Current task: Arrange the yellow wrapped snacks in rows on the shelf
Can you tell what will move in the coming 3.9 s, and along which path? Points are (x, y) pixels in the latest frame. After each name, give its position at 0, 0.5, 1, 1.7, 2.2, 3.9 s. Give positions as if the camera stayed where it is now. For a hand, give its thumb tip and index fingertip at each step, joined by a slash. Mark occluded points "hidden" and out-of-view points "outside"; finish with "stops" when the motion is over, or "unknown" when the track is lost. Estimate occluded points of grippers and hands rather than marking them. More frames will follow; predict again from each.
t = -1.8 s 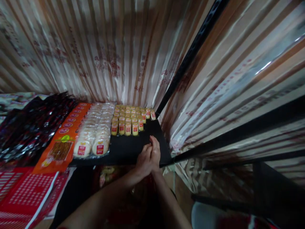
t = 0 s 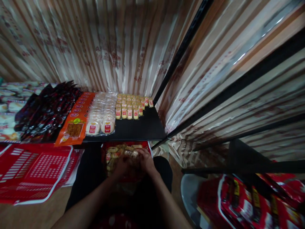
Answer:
yellow wrapped snack with red label: (134, 155) (133, 158) (134, 152) (149, 127) (153, 112) (147, 104)
left hand: (130, 161)/(130, 158) (129, 165)/(132, 160) (130, 151)/(132, 151) (149, 124)/(149, 125) (153, 113)/(153, 110) (153, 119)/(154, 116)
right hand: (141, 156)/(136, 150) (139, 156)/(133, 149) (140, 152)/(137, 148) (150, 132)/(152, 126) (153, 116)/(156, 112) (152, 118)/(149, 114)

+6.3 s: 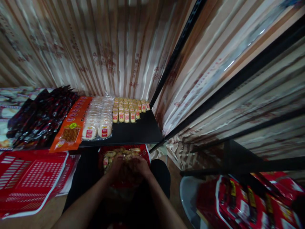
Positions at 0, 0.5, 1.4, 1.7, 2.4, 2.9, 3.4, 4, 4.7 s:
yellow wrapped snack with red label: (127, 158) (129, 157) (137, 144) (142, 138) (147, 122) (151, 114) (152, 108) stops
left hand: (126, 160)/(124, 157) (125, 161)/(123, 155) (133, 143)/(133, 140) (137, 140)/(137, 138) (147, 126)/(147, 126) (149, 119)/(150, 116) (150, 110)/(152, 110) (150, 110)/(151, 110) (151, 113)/(152, 111)
right hand: (136, 161)/(132, 159) (140, 158)/(134, 149) (144, 147)/(140, 146) (150, 137)/(147, 138) (148, 122)/(149, 120) (153, 115)/(154, 112) (153, 110)/(154, 108) (151, 110)/(152, 106) (151, 113)/(152, 108)

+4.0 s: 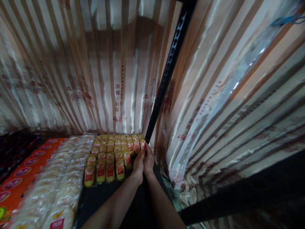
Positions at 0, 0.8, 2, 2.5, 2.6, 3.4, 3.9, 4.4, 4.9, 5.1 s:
yellow wrapped snack with red label: hidden hidden hidden hidden hidden outside outside outside (137, 198) (141, 174)
left hand: (143, 152)/(145, 151) (144, 159)/(146, 156) outside outside outside outside outside outside (137, 190)/(135, 194) (136, 177)/(136, 169)

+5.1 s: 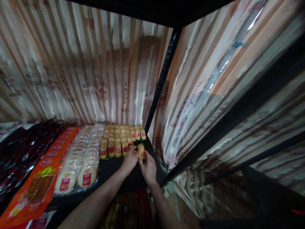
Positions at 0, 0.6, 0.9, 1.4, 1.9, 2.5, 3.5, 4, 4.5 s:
yellow wrapped snack with red label: (142, 151) (136, 138) stops
left hand: (138, 152)/(138, 148) (135, 148)/(137, 144) (135, 147)/(137, 143) (135, 147)/(136, 144) (136, 147)/(138, 146) (133, 177)/(138, 174) outside (115, 221)/outside (115, 213)/(118, 224)
right hand: (141, 158)/(144, 151) (137, 142)/(138, 140) (138, 144)/(136, 140) (138, 145)/(136, 137) (138, 146)/(138, 136) (137, 175)/(133, 168) unknown

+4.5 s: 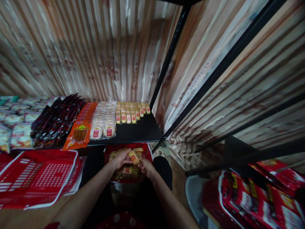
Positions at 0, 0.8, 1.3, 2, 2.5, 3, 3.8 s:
yellow wrapped snack with red label: (134, 157) (142, 143) (147, 134) (151, 116) (148, 110) (147, 110) (145, 111)
left hand: (131, 149)/(133, 154) (138, 146)/(139, 142) (144, 137)/(144, 137) (148, 122)/(149, 118) (148, 115)/(149, 113) (146, 116)/(147, 114) (145, 120)/(147, 118)
right hand: (140, 155)/(138, 161) (146, 142)/(145, 142) (149, 132)/(151, 131) (151, 119)/(152, 117) (149, 113)/(150, 111) (148, 114)/(148, 110) (148, 118)/(147, 115)

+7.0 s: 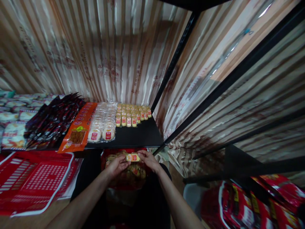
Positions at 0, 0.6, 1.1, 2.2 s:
yellow wrapped snack with red label: (133, 157) (141, 144) (148, 131) (151, 115)
left hand: (126, 157)/(128, 156) (140, 141)/(139, 140) (147, 128)/(147, 127) (147, 122)/(148, 119)
right hand: (137, 153)/(136, 154) (144, 148)/(144, 142) (148, 134)/(150, 130) (152, 118)/(153, 116)

